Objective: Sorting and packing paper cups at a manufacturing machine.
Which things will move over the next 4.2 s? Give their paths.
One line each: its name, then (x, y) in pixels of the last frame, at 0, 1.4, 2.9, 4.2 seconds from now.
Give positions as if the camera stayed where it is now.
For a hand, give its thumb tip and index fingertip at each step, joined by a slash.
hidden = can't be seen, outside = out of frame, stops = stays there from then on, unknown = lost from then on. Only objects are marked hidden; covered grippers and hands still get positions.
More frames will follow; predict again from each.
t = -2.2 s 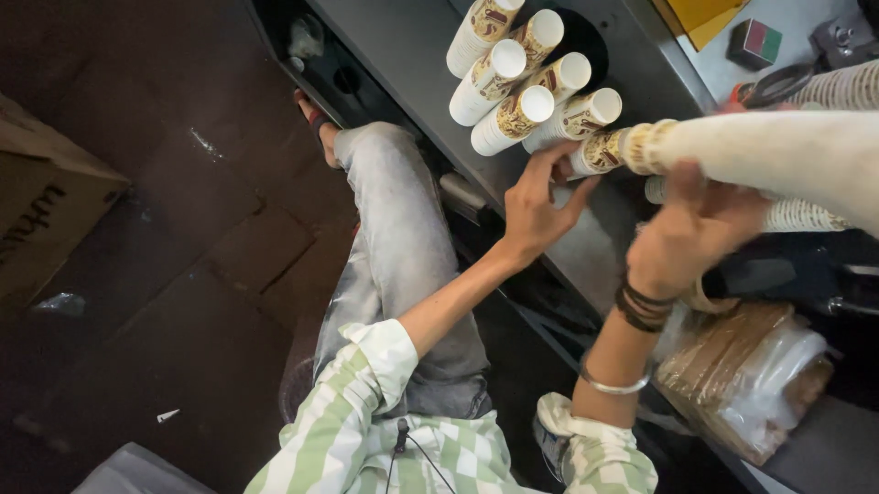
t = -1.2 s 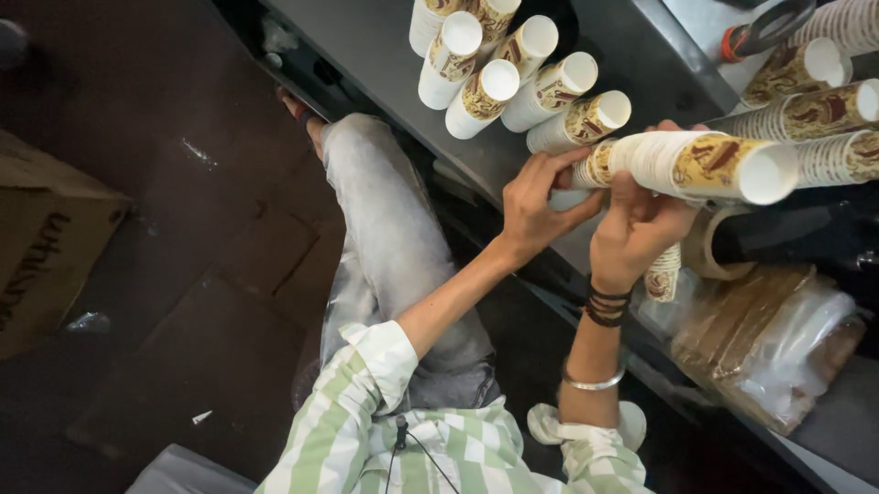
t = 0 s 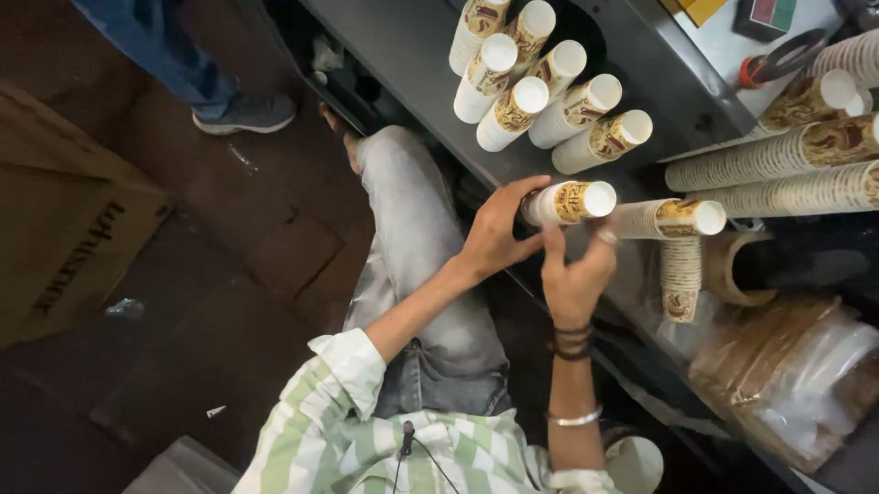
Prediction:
short stack of printed paper cups: (567, 203) (605, 217) (526, 147) (526, 147)
stack of small paper cups: (680, 279) (680, 279) (500, 276) (504, 296)
left hand: (552, 231)/(541, 177) (545, 221)/(532, 171) (506, 299)/(501, 243) (498, 321)/(502, 270)
right hand: (558, 223)/(614, 199) (566, 224)/(609, 205) (472, 305)/(495, 276) (519, 286)/(522, 270)

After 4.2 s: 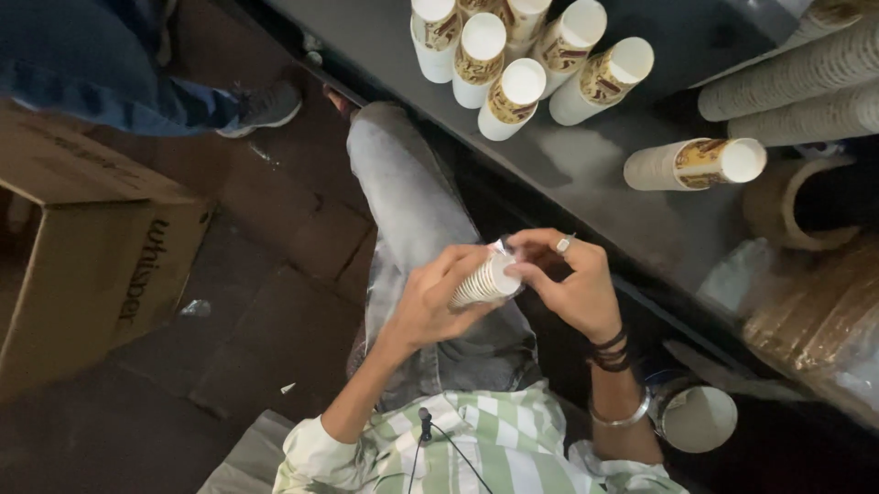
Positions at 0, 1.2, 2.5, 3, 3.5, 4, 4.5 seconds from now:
stack of small paper cups: (485, 280) (480, 270) (421, 337) (409, 341) (410, 338) (392, 335) (398, 334)
left hand: (498, 300)/(490, 246) (473, 296)/(488, 247) (427, 295)/(422, 282) (418, 307)/(412, 302) (432, 331)/(421, 308) (394, 319)/(391, 297) (375, 322)/(372, 309)
right hand: (516, 259)/(517, 241) (515, 273)/(513, 267) (711, 210)/(770, 205) unknown

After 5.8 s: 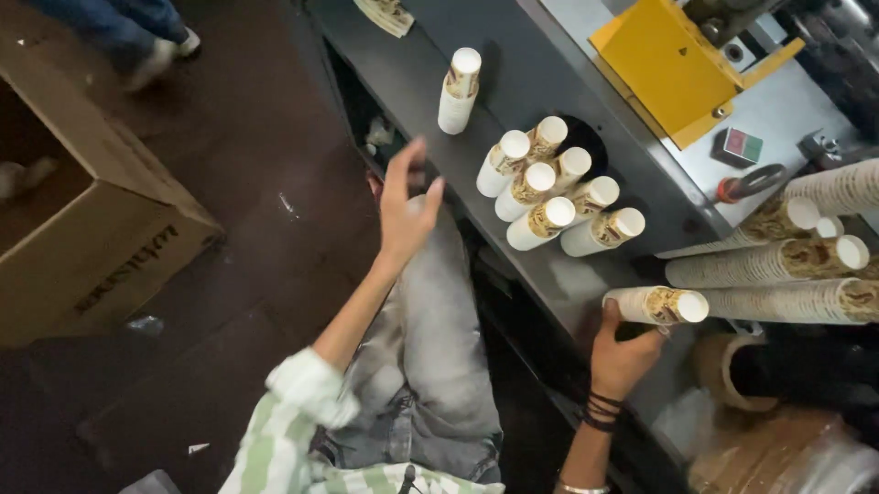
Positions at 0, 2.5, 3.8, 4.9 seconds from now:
tall stack of printed paper cups: (657, 305) hidden (711, 266) (660, 294)
left hand: (433, 183)/(414, 149) (541, 308)/(550, 279) (573, 269)/(548, 239) (595, 308)/(583, 272)

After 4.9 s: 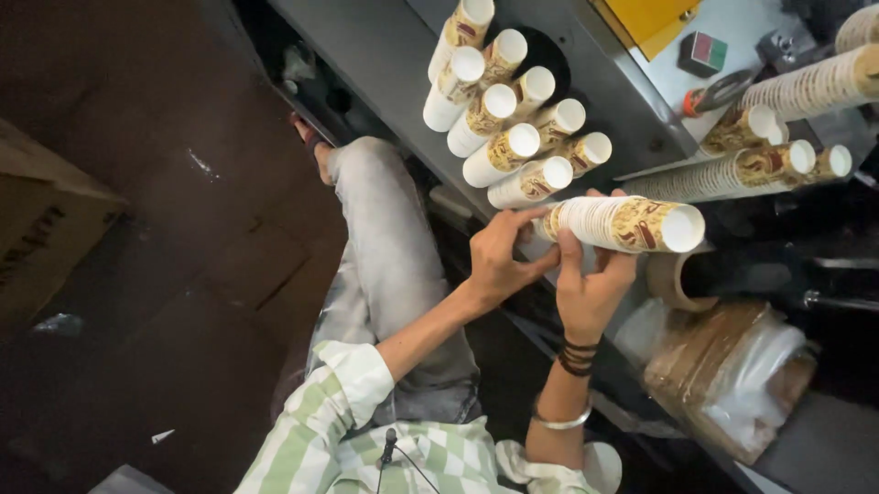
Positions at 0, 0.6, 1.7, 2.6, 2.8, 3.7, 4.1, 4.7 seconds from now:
tall stack of printed paper cups: (625, 224) (715, 269) (746, 221) (668, 247) (719, 273) (630, 250) (711, 301) (655, 235)
short stack of printed paper cups: (544, 228) (556, 213) (608, 188) stops
short stack of printed paper cups: hidden hidden hidden hidden hidden (569, 247) (579, 246) (585, 256)
left hand: (559, 244)/(546, 209) (544, 242)/(520, 205) (561, 265)/(563, 212) (555, 235)/(533, 202) (547, 241)/(524, 207) (571, 268)/(561, 231) (563, 267)/(550, 232) (561, 277)/(559, 243)
right hand: (564, 231)/(607, 205) (624, 247)/(704, 237) (663, 233)/(705, 225) (563, 219)/(612, 190) (607, 232)/(690, 209) (578, 257)/(630, 228) (643, 268)/(722, 260) (630, 262)/(688, 250)

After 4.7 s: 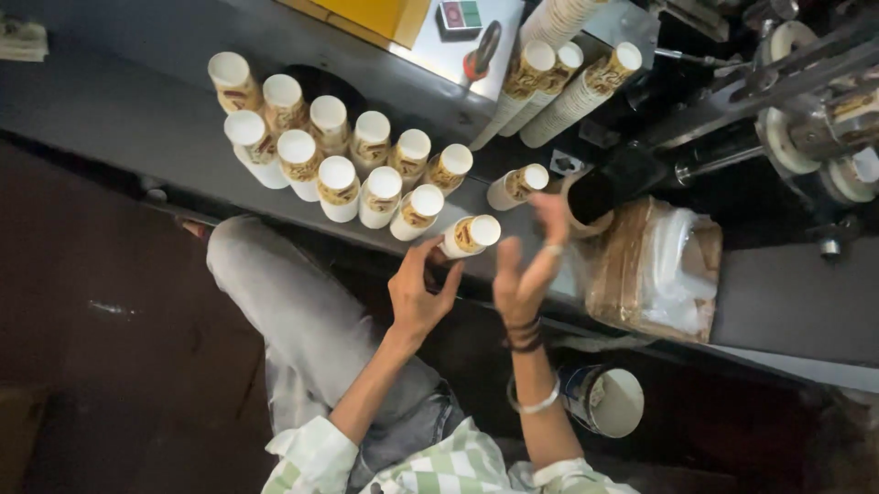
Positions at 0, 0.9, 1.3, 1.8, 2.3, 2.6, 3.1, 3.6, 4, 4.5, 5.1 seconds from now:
short stack of printed paper cups: (416, 211) (416, 211) (416, 211) (416, 211) (416, 211) (420, 214) (431, 213) (465, 222) (459, 236) stops
short stack of printed paper cups: (470, 236) (508, 248) (501, 248) (535, 245) (460, 223) (453, 227) (472, 229) (530, 227) stops
left hand: (460, 264)/(440, 235) (436, 282)/(432, 272) (434, 279)/(430, 271) (429, 278)/(426, 270) (419, 275)/(412, 261) (418, 276)/(392, 244) (435, 280)/(402, 236) (458, 283)/(428, 231) (374, 254)/(348, 233) (356, 246)/(307, 212) (326, 261)/(312, 227)
right hand: (499, 228)/(542, 193) (490, 257)/(520, 237) (471, 264)/(518, 232) (493, 250)/(527, 218) (432, 246)/(458, 224) (435, 242)/(482, 196) (448, 243)/(484, 209) (497, 243)/(550, 217) (496, 266)/(552, 254) (325, 191)/(331, 159) (334, 212)/(345, 180)

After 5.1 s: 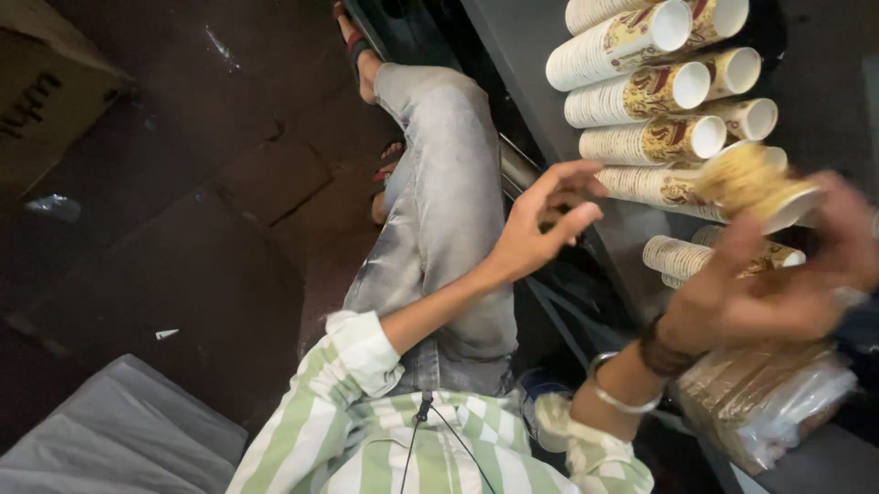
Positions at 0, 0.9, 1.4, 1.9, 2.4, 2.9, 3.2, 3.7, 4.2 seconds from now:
short stack of printed paper cups: (757, 210) (757, 210) (757, 210) (695, 231) (679, 227) stops
short stack of printed paper cups: (687, 258) (687, 258) (687, 258) (687, 258) (687, 258) (687, 258) (725, 282) (709, 269) (721, 274)
small printed paper cup: (755, 185) (568, 213) (573, 243) (564, 237) (566, 242) (586, 283) (554, 247) stops
left hand: (591, 210)/(598, 166) (560, 201)/(580, 192) (571, 220)/(589, 223) (562, 213)/(578, 219) (565, 217)/(583, 224) (589, 256)/(605, 253) (563, 227)/(578, 231) stops
right hand: (726, 204)/(793, 191) (717, 237)/(804, 229) (755, 242)/(806, 228) (717, 243)/(767, 217) (775, 280)/(846, 266) (630, 300)/(678, 278) (740, 297)/(808, 296) (715, 275)/(766, 266) (819, 333)/outside

